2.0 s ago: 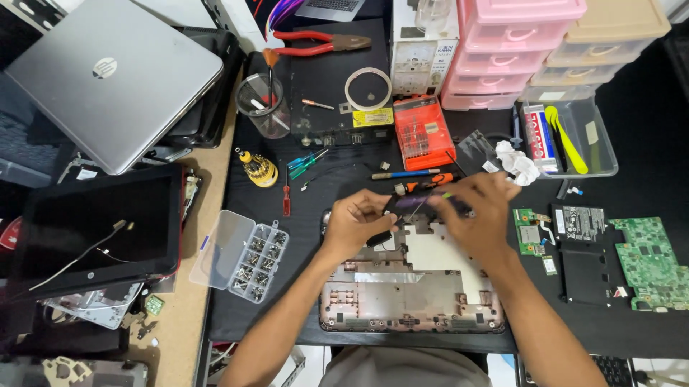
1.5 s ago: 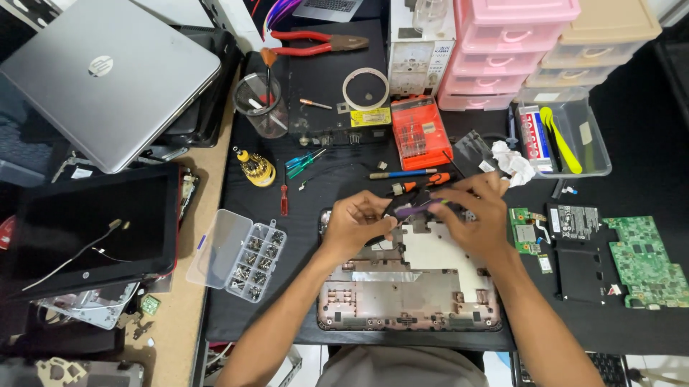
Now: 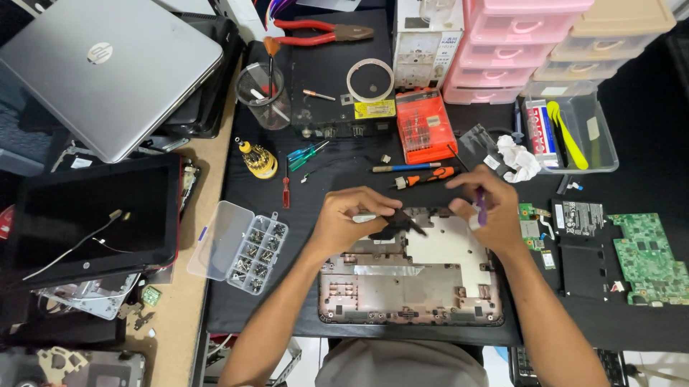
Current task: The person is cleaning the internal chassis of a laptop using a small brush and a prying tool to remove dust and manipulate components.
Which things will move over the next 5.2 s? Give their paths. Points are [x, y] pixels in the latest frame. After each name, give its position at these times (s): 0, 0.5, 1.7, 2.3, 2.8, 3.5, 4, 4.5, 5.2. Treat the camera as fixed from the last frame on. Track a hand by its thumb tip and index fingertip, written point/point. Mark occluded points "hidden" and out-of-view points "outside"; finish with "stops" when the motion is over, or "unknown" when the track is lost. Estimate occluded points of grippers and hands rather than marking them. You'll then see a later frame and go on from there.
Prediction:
purple toothbrush: [481, 206] [415, 246] [546, 163] [489, 187] [443, 202] [428, 208] [426, 204] [427, 207] [420, 195]
black wired laptop speaker assembly: [397, 221] [383, 229] [482, 160] [444, 182] [407, 203] [407, 201] [404, 199] [404, 201] [392, 198]
left hand: [394, 219]/[396, 210] [380, 212]/[382, 220] [365, 215]/[370, 216] [392, 223]/[391, 207] [406, 217]/[402, 176] [405, 216]/[412, 177] [398, 214]/[407, 178] [396, 213]/[406, 179] [385, 209]/[391, 172]
right hand: [447, 202]/[451, 187] [395, 243]/[404, 229] [497, 165]/[497, 174] [448, 182]/[452, 187] [411, 207]/[415, 212] [430, 206]/[434, 198] [428, 204]/[431, 196] [428, 203]/[432, 196] [430, 193]/[428, 188]

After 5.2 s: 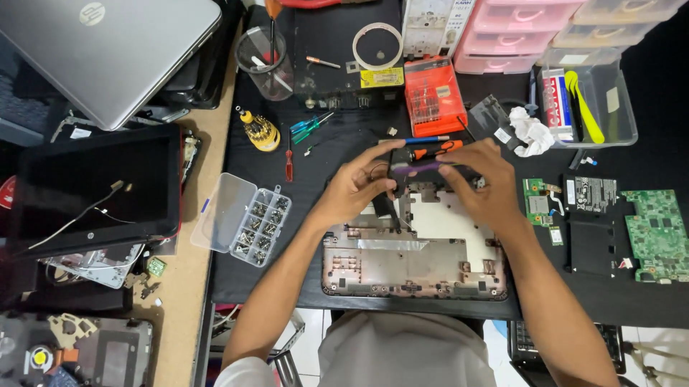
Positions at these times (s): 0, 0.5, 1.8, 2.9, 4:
purple toothbrush: [428, 167] [438, 172] [424, 183] [436, 168] [444, 166]
black wired laptop speaker assembly: [399, 170] [402, 171] [393, 158] [418, 166] [424, 167]
left hand: [392, 181]/[399, 142] [393, 183]/[399, 144] [395, 165]/[391, 124] [397, 181]/[404, 145] [399, 183]/[406, 147]
right hand: [439, 165]/[437, 159] [448, 171]/[447, 165] [432, 178]/[429, 174] [450, 165]/[447, 158] [457, 162]/[454, 158]

